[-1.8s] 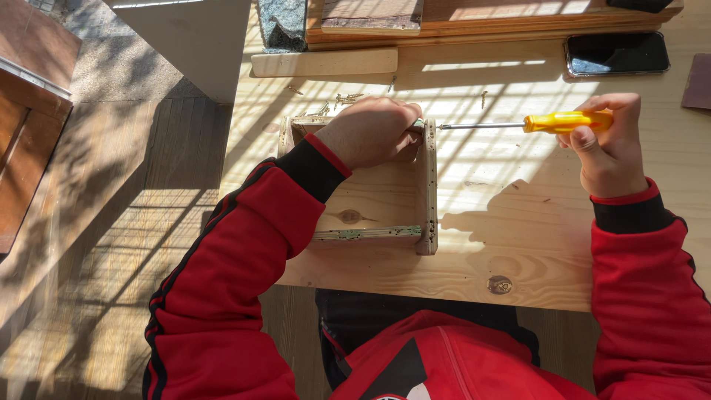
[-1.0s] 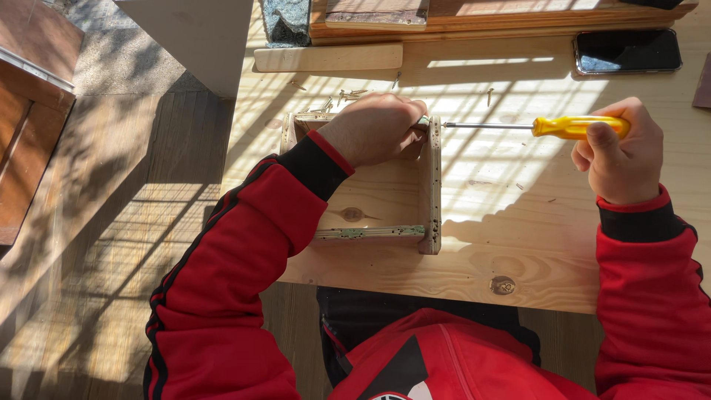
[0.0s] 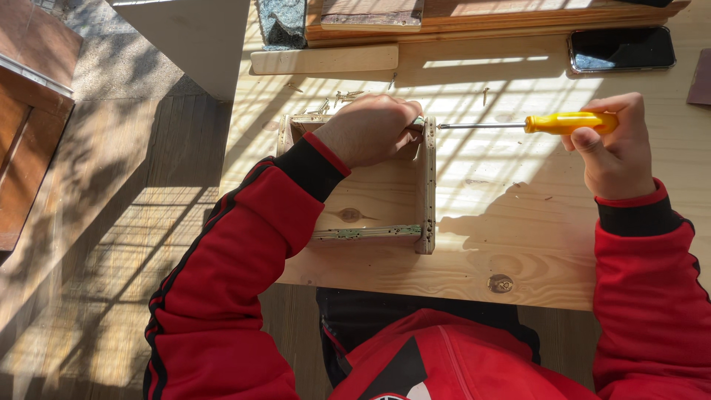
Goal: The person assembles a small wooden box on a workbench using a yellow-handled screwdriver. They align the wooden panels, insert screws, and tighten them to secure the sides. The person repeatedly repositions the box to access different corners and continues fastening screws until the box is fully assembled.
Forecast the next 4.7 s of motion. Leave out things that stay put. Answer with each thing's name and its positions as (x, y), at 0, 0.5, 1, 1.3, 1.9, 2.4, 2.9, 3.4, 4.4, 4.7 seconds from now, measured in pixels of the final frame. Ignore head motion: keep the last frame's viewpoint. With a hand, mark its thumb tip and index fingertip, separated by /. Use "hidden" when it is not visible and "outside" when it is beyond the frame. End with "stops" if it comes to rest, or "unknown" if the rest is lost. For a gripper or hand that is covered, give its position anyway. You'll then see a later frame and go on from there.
yellow-handled screwdriver: (544, 123) (543, 128) (542, 132) (535, 136) (539, 130) stops
right hand: (580, 128)/(595, 112) (563, 138)/(590, 116) (559, 140)/(589, 122) (556, 145)/(583, 119) (571, 137)/(602, 116) (573, 139)/(595, 117) (583, 131)/(597, 123) (589, 121)/(593, 135) (562, 131)/(584, 124) (558, 141)/(586, 111)

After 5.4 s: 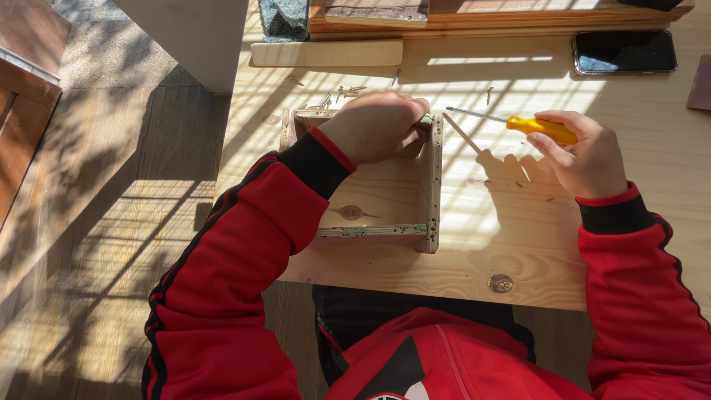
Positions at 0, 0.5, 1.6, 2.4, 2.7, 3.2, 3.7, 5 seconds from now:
yellow-handled screwdriver: (524, 124) (507, 128) (511, 138) stops
small screw: (489, 96) (489, 96) (465, 232) (445, 248) stops
left hand: (414, 131)/(408, 123) (416, 129)/(408, 119) (424, 257)/(408, 223) (428, 250)/(414, 231) stops
right hand: (533, 135)/(537, 118) (527, 109)/(513, 101) (471, 234)/(466, 228) (450, 245)/(446, 241) (452, 243)/(449, 241) (445, 241)/(446, 241) (445, 245)/(441, 240) (453, 239)/(443, 247)

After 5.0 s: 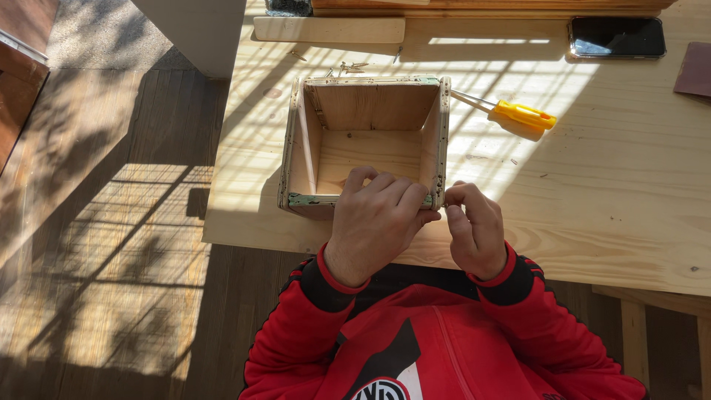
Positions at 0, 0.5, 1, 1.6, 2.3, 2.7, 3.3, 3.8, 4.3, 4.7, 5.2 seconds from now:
yellow-handled screwdriver: (509, 110) (510, 111) (540, 110) (546, 203) (545, 211) (543, 211) (546, 214) (548, 220) (535, 219) (535, 223) (616, 185)
left hand: (438, 212)/(417, 196) (441, 210)/(412, 205) (441, 208)/(413, 204) (436, 211)/(412, 205) (438, 210)/(414, 204) (437, 211)/(413, 204) (437, 210)/(413, 205) (438, 213)/(412, 206) (436, 211)/(412, 206) (439, 212)/(411, 207) (443, 209)/(402, 204)
right hand: (456, 201)/(445, 212) (504, 140)/(532, 112) (569, 122)/(566, 103) (592, 216)/(597, 196) (597, 222)/(610, 196) (595, 214)/(610, 199) (592, 226)/(604, 202) (593, 232)/(596, 216) (558, 224)/(563, 213) (545, 240)/(547, 220) (625, 198)/(643, 197)

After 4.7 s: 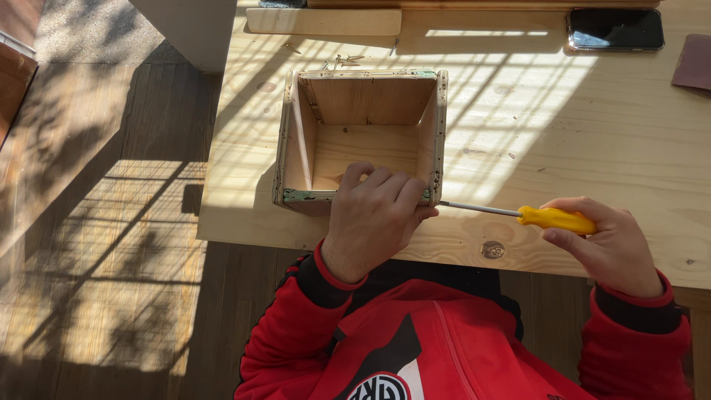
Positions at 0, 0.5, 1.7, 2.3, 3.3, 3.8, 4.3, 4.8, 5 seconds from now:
small wooden box: (362, 139) (356, 140) (377, 121) stops
yellow-handled screwdriver: (533, 216) (615, 177) (591, 179) (574, 167) (590, 175) (589, 175) (588, 179) (588, 179) (601, 177)
bunch of small screws: (348, 60) (348, 60) (348, 60) (348, 60) (273, 91) (234, 107) hidden hidden hidden
left hand: (438, 205)/(409, 200) (442, 202)/(400, 197) (324, 13)/(326, 2) (295, 78)/(266, 36) (292, 97)/(303, 85) (229, 99)/(233, 96) (504, 211)/(516, 213) (498, 197)/(515, 201) (486, 199)/(511, 193)
right hand: (544, 232)/(546, 212) (623, 189)/(641, 188) (603, 194)/(616, 187) (583, 182)/(599, 173) (599, 193)/(617, 185) (592, 194)/(624, 179) (590, 198)/(611, 186) (592, 196)/(613, 188) (605, 195)/(622, 188)

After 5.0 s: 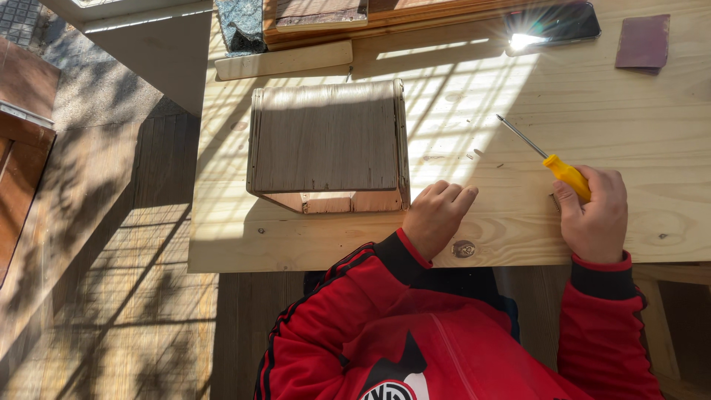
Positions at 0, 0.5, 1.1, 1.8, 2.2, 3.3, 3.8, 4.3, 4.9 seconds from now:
yellow-handled screwdriver: (554, 164) (550, 189) (541, 195) (543, 196) (531, 201) (537, 200) (524, 190) (524, 182) (527, 176)
small screw: hidden hidden (465, 177) (460, 176) (448, 186) (460, 177) (429, 182) (422, 182) (418, 180)
left hand: (451, 199)/(471, 191) (455, 179)/(458, 180) (449, 172)/(458, 163) (452, 171)/(457, 176) (479, 197)/(487, 187) (416, 182)/(378, 163) stops
right hand: (561, 181)/(576, 173) (555, 201)/(563, 184) (547, 205)/(559, 188) (553, 198)/(567, 191) (537, 213)/(550, 193) (539, 212)/(555, 193) (531, 199)/(544, 179) (541, 189)/(553, 169) (586, 186)/(594, 160)

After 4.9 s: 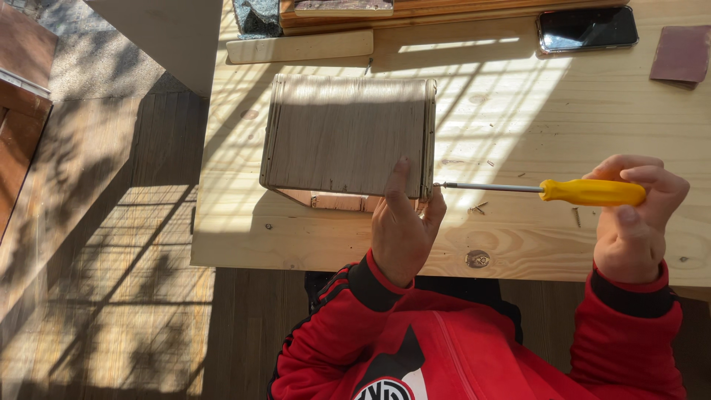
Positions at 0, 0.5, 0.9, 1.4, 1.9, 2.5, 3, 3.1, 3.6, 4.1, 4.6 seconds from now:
left hand: (435, 188)/(399, 164) (434, 187)/(399, 164) (434, 188)/(399, 163) (433, 185)/(400, 162) (432, 186)/(401, 163) (433, 188)/(401, 164) (433, 188)/(402, 163) (432, 188)/(402, 164) (431, 188)/(403, 164) (433, 188)/(402, 163) (250, 201)/(207, 175)
right hand: (623, 206)/(634, 179) (632, 203)/(620, 186) (642, 208)/(620, 182) (626, 197)/(642, 180) (660, 209)/(611, 178) (646, 203)/(610, 188) (614, 196)/(642, 180) (633, 202)/(623, 179) (610, 203)/(646, 177) (612, 205)/(623, 181) (573, 211)/(599, 178)

